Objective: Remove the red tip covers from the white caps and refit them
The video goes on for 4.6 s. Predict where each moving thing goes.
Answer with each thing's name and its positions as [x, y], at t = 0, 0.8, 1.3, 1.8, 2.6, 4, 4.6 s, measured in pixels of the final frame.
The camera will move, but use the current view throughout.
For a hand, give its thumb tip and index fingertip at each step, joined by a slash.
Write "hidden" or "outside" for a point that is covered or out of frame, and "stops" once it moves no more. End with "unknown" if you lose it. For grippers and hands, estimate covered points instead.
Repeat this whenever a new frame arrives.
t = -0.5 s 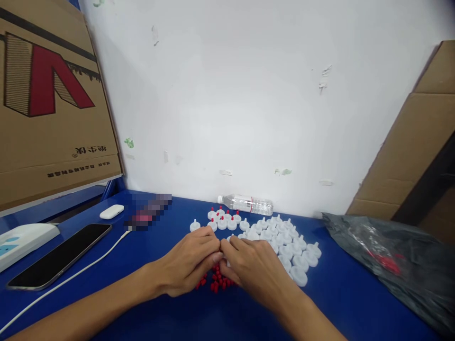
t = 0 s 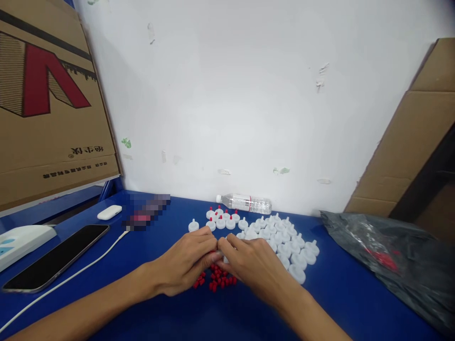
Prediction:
white nozzle cap: [225, 259] [244, 226] hidden hidden hidden hidden hidden
left hand: [219, 254]/[211, 267] [217, 262]/[221, 264] [213, 245]/[221, 246] [207, 234]/[214, 223] [211, 241]/[216, 225] [216, 243]/[214, 252] [216, 244]/[210, 260]
right hand: [215, 258]/[223, 255] [242, 226]/[244, 226] [238, 232]/[237, 231] [234, 239]/[232, 239] [234, 240]/[233, 239] [226, 245]/[220, 240] [234, 237]/[220, 239]

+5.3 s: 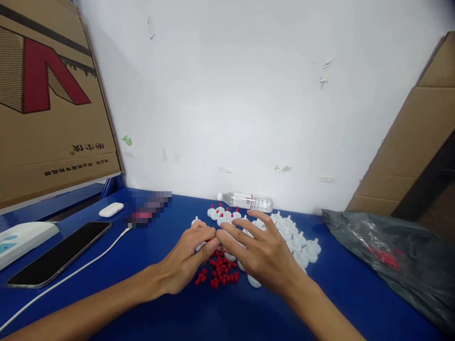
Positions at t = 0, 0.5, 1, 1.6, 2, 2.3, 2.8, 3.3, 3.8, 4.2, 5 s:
white nozzle cap: [231, 222] [231, 222] [231, 222] [231, 222] [231, 222] [231, 222] [231, 222] [224, 213] hidden hidden [261, 212]
left hand: [218, 236]/[205, 258] [220, 243]/[214, 258] [219, 254]/[227, 254] [214, 239]/[221, 241] [213, 241]/[224, 231] [213, 239]/[223, 232] [209, 232]/[221, 231] [202, 227]/[214, 225] [209, 231]/[211, 238] [208, 220]/[205, 243] [216, 249]/[216, 256]
right hand: [233, 237]/[220, 235] [246, 222]/[246, 224] [245, 233]/[254, 245] [247, 237]/[257, 250] [250, 220]/[257, 233] [252, 216]/[247, 219] [234, 214]/[237, 230] [221, 206]/[229, 215] [213, 249]/[217, 234] [218, 234]/[216, 239] [262, 214]/[257, 213]

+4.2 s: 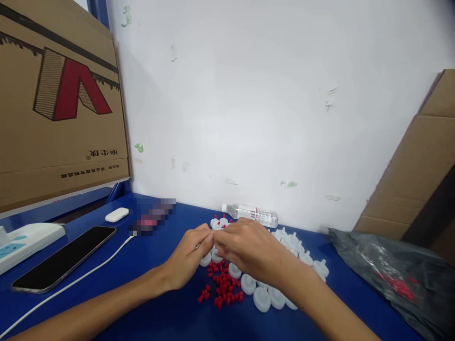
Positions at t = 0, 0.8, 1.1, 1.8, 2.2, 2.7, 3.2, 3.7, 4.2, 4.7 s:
white nozzle cap: [226, 234] [226, 234] [226, 234] [226, 234] [226, 234] [224, 234] [226, 247] [222, 248] [215, 249] [230, 228]
left hand: [216, 234]/[212, 258] [223, 264]/[223, 272] [223, 265]/[227, 272] [223, 259]/[226, 272] [223, 256]/[225, 269] [215, 239]/[221, 248] [215, 241]/[220, 250] [221, 243]/[219, 243] [221, 251]/[213, 261] [205, 221]/[196, 242]
right hand: [225, 249]/[224, 254] [268, 229]/[263, 228] [268, 236]/[267, 236] [260, 226]/[263, 229] [224, 231]/[222, 238] [228, 225]/[232, 241] [230, 241]/[228, 250] [219, 238]/[207, 217] [212, 248]/[209, 226] [224, 239]/[217, 223]

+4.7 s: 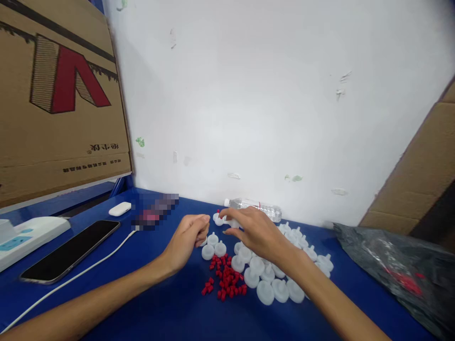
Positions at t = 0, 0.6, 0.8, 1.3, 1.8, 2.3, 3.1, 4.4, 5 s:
white nozzle cap: hidden hidden hidden [241, 219] [224, 231] [248, 211] hidden hidden hidden
white nozzle cap: [233, 223] [233, 223] [233, 223] [233, 223] [233, 223] [233, 223] hidden [214, 221] [248, 209]
left hand: [208, 215]/[199, 237] [223, 266]/[227, 268] [221, 274]/[229, 272] [215, 229]/[220, 230] [219, 226]/[212, 246] [202, 213]/[197, 239] [226, 270]/[231, 271] [216, 214]/[207, 235] [220, 230]/[210, 245]
right hand: [227, 233]/[220, 218] [232, 220]/[239, 236] [240, 217]/[238, 226] [232, 222]/[232, 216] [222, 242]/[219, 222] [245, 212]/[240, 208] [231, 221]/[227, 222] [222, 227]/[215, 236] [246, 209]/[245, 207]

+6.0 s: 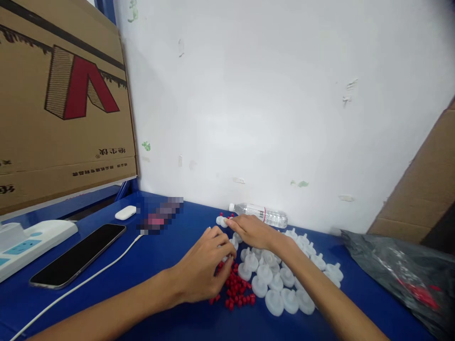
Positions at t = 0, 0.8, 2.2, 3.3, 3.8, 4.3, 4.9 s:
white nozzle cap: [224, 224] [232, 222] [235, 212] hidden hidden hidden hidden
left hand: [230, 260]/[235, 264] [217, 223]/[221, 224] [224, 245]/[219, 255] [231, 272]/[244, 263] [218, 223]/[218, 227] [215, 220]/[211, 228] [214, 218]/[206, 237]
right hand: [226, 220]/[236, 236] [230, 229]/[226, 222] [236, 209]/[232, 209] [228, 218]/[225, 220] [227, 219]/[227, 218] [218, 229]/[219, 219] [227, 220]/[225, 219]

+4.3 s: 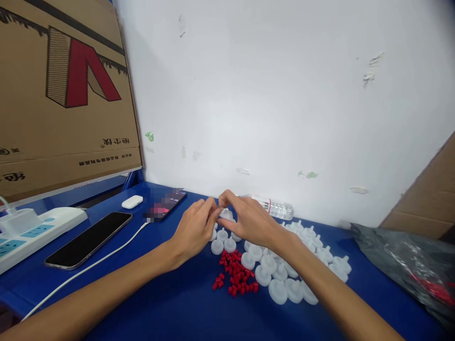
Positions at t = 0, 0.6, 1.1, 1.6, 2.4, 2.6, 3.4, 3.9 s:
left hand: [218, 209]/[214, 218] [217, 207]/[209, 226] [232, 241]/[232, 246] [234, 261]/[242, 262] [220, 211]/[219, 216] [218, 210]/[217, 217] [208, 193]/[198, 211] [208, 196]/[200, 212]
right hand: [221, 218]/[222, 208] [231, 210]/[228, 209] [236, 203]/[238, 213] [233, 205]/[234, 216] [225, 221]/[226, 211] [221, 223]/[223, 211] [222, 200]/[214, 205] [224, 201]/[210, 206]

